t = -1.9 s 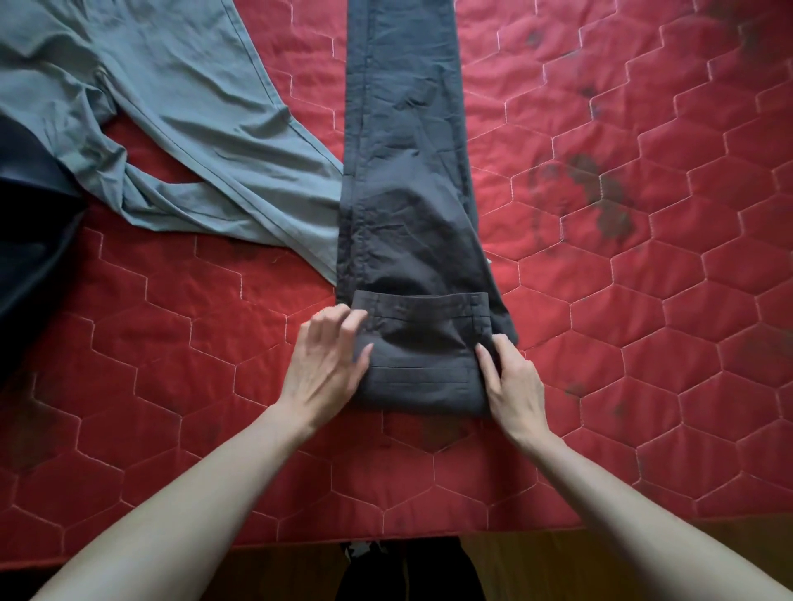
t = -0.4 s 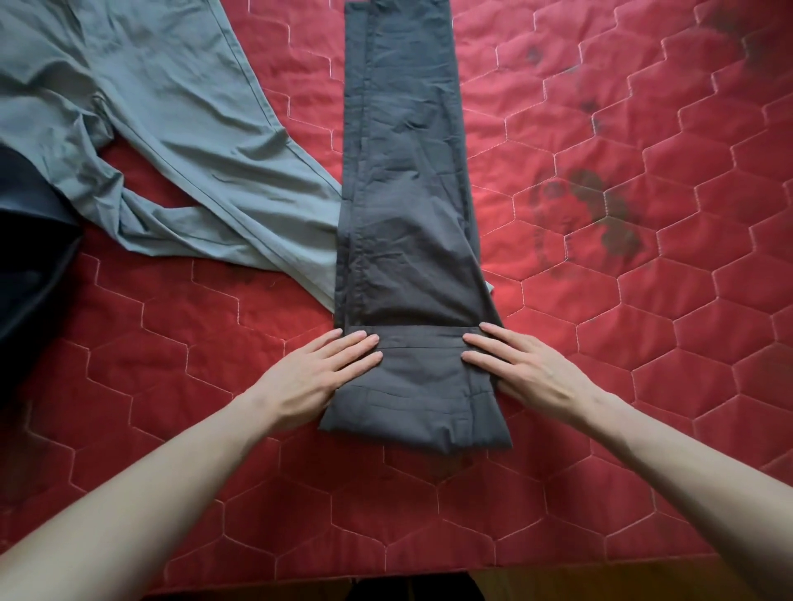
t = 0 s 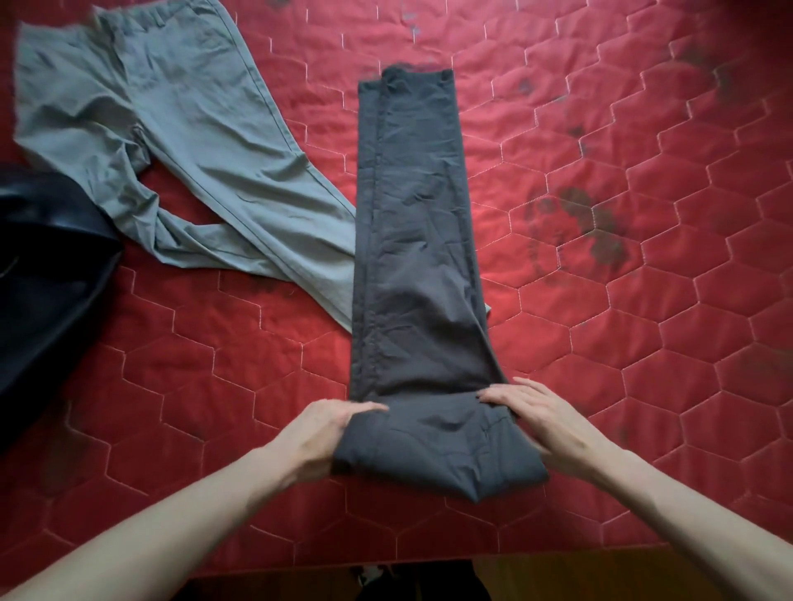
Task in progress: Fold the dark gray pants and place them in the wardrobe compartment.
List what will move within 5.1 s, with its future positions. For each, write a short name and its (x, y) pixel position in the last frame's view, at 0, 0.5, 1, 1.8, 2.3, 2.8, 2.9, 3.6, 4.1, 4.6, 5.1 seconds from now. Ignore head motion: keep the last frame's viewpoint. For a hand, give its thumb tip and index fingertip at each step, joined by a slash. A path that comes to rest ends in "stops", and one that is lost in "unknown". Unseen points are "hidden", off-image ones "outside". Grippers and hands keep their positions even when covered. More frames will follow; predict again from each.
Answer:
dark gray pants: (421, 310) (429, 347) (435, 324) (436, 318) (433, 315) (433, 280) (429, 267) (424, 239) (424, 242) (424, 241) (432, 242)
left hand: (357, 434)/(387, 417) (362, 404)/(377, 413) (388, 391)/(371, 370) (376, 397)/(415, 370) (384, 423)/(408, 368) (380, 344)/(389, 339) (375, 323)/(385, 319) (381, 268)/(359, 244) (402, 292)/(410, 252) (350, 302)/(400, 264) (372, 289)/(393, 255)
right hand: (511, 421)/(481, 397) (519, 410)/(507, 418) (530, 394)/(539, 375) (511, 384)/(474, 358) (518, 386)/(483, 364) (504, 353)/(493, 336) (515, 324)/(502, 309) (486, 264)/(511, 241) (446, 280)/(439, 239) (517, 284)/(464, 249) (504, 279)/(477, 254)

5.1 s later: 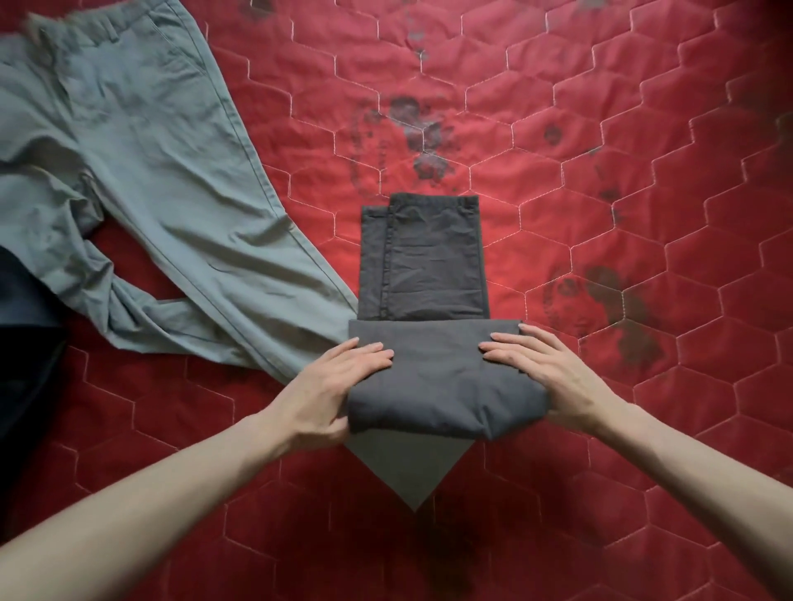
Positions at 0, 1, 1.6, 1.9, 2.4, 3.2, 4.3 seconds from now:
dark gray pants: (434, 341) (448, 301) (450, 300) (449, 300) (454, 307) hidden hidden
left hand: (361, 406)/(387, 356) (422, 302)/(417, 257) (428, 299)/(389, 246) (416, 280)/(378, 281) (419, 291)/(411, 296) unknown
right hand: (517, 387)/(486, 354) (495, 288)/(511, 254) (467, 296)/(514, 252) (483, 288)/(521, 282) (487, 288)/(509, 268) unknown

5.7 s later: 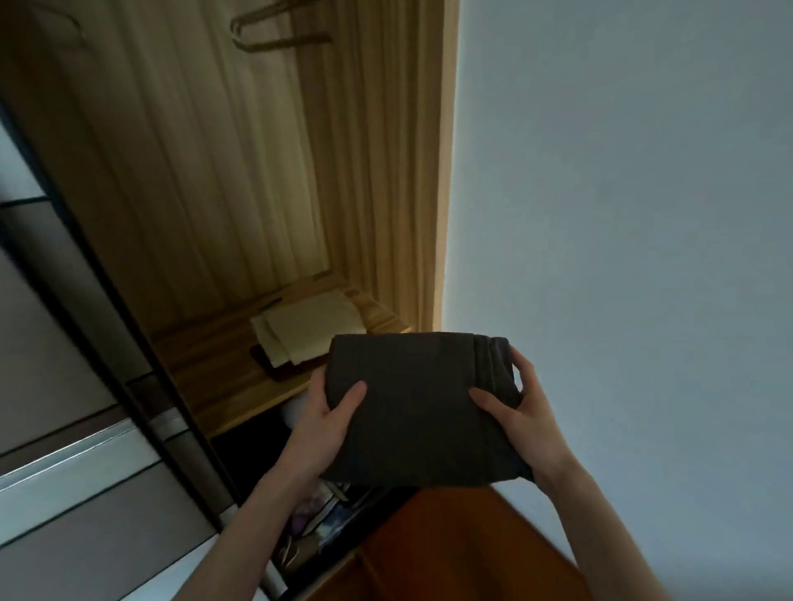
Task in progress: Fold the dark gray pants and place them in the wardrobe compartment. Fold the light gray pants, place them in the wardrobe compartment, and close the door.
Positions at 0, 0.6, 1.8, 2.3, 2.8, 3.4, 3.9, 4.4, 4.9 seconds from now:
dark gray pants: (421, 409) (311, 347) (298, 314) (304, 321) (302, 324) (289, 312) (289, 312) hidden hidden
left hand: (363, 375)/(343, 353) (260, 339)/(246, 330) (265, 308)/(247, 305) (274, 317)/(250, 315) (285, 322)/(264, 309) (286, 306)/(282, 291) (357, 341)/(364, 310) outside/(649, 559) unknown
right hand: (473, 392)/(498, 345) (341, 322)/(352, 304) (317, 292)/(324, 285) (324, 301)/(333, 288) (318, 309)/(327, 293) (336, 296)/(354, 274) (410, 359)/(450, 328) outside unknown

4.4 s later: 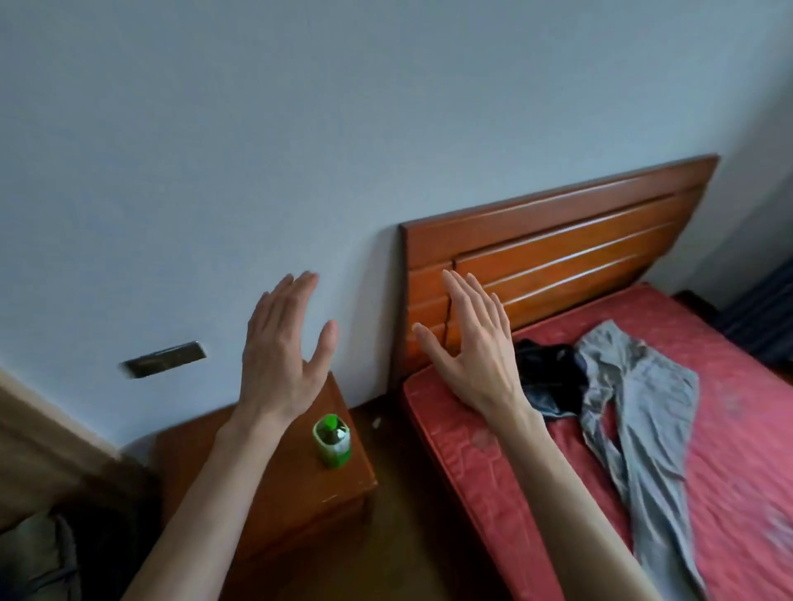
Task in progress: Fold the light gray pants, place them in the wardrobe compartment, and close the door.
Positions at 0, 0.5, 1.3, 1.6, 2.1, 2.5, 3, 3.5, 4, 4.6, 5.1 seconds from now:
light gray pants: (642, 427) (642, 427) (642, 427) (642, 427) (642, 427) (642, 427) (630, 399) (673, 388) (731, 406) outside outside
left hand: (331, 319)/(316, 277) (661, 379)/(640, 337) (729, 320)/(719, 300) (711, 322)/(703, 307) (653, 344)/(649, 333) (619, 345)/(613, 335) (604, 349)/(594, 336) (658, 341)/(664, 342) (759, 372)/(753, 379) outside outside
right hand: (420, 324)/(448, 275) (748, 410)/(788, 373) (789, 357)/outside (766, 345)/outside (700, 370)/(722, 364) (673, 391)/(697, 394) (682, 393)/(685, 400) (718, 384)/(714, 381) (779, 381)/(771, 376) outside outside

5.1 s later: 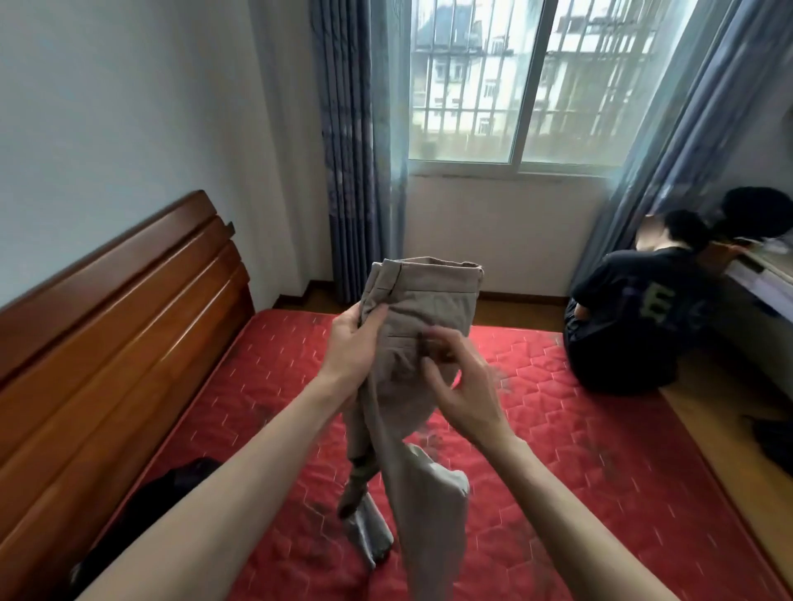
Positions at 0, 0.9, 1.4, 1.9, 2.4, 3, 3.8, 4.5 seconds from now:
light gray pants: (406, 403) (421, 390) (397, 401) (393, 218) (392, 416) (394, 562) outside outside
left hand: (383, 308)/(395, 305) (414, 235)/(407, 221) (372, 278)/(373, 269) (380, 52)/(375, 50) (364, 464)/(369, 456) outside outside outside
right hand: (422, 360)/(424, 323) (459, 239)/(459, 231) (422, 284)/(416, 273) (448, 47)/(442, 51) (441, 465)/(420, 444) outside outside outside

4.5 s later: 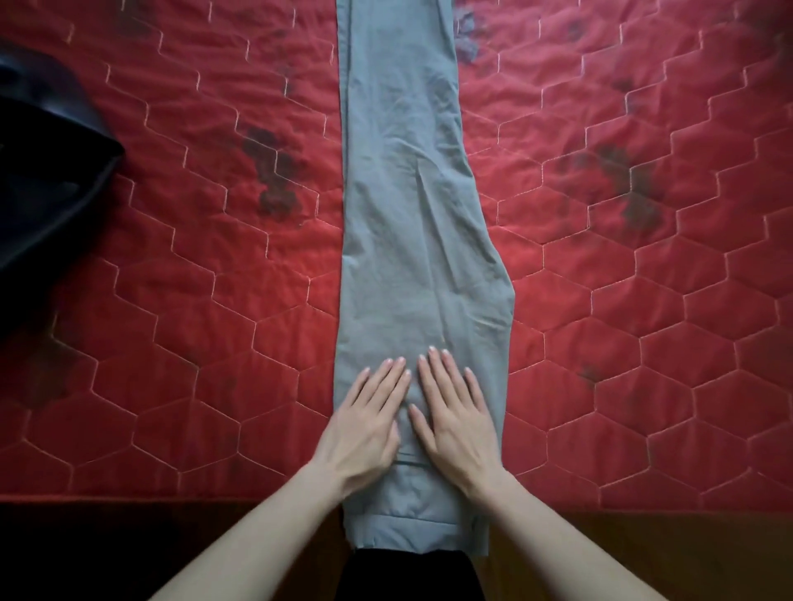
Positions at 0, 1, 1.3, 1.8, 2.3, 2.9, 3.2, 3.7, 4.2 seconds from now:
light gray pants: (419, 279) (421, 293) (422, 283) (412, 217) (414, 186) (413, 195) (412, 190) (411, 196) (419, 227)
left hand: (394, 420)/(404, 371) (357, 477)/(394, 437) (365, 439)/(389, 414) (362, 320)/(379, 325) (367, 277)/(356, 287) (410, 313)/(412, 256) (384, 297)/(408, 257) (363, 292)/(388, 239) (362, 276)/(371, 271)
right hand: (416, 403)/(428, 358) (476, 481)/(435, 435) (480, 440)/(447, 422) (475, 336)/(492, 343) (495, 288)/(500, 300) (435, 287)/(445, 236) (460, 280)/(445, 243) (507, 260)/(465, 231) (486, 274)/(466, 240)

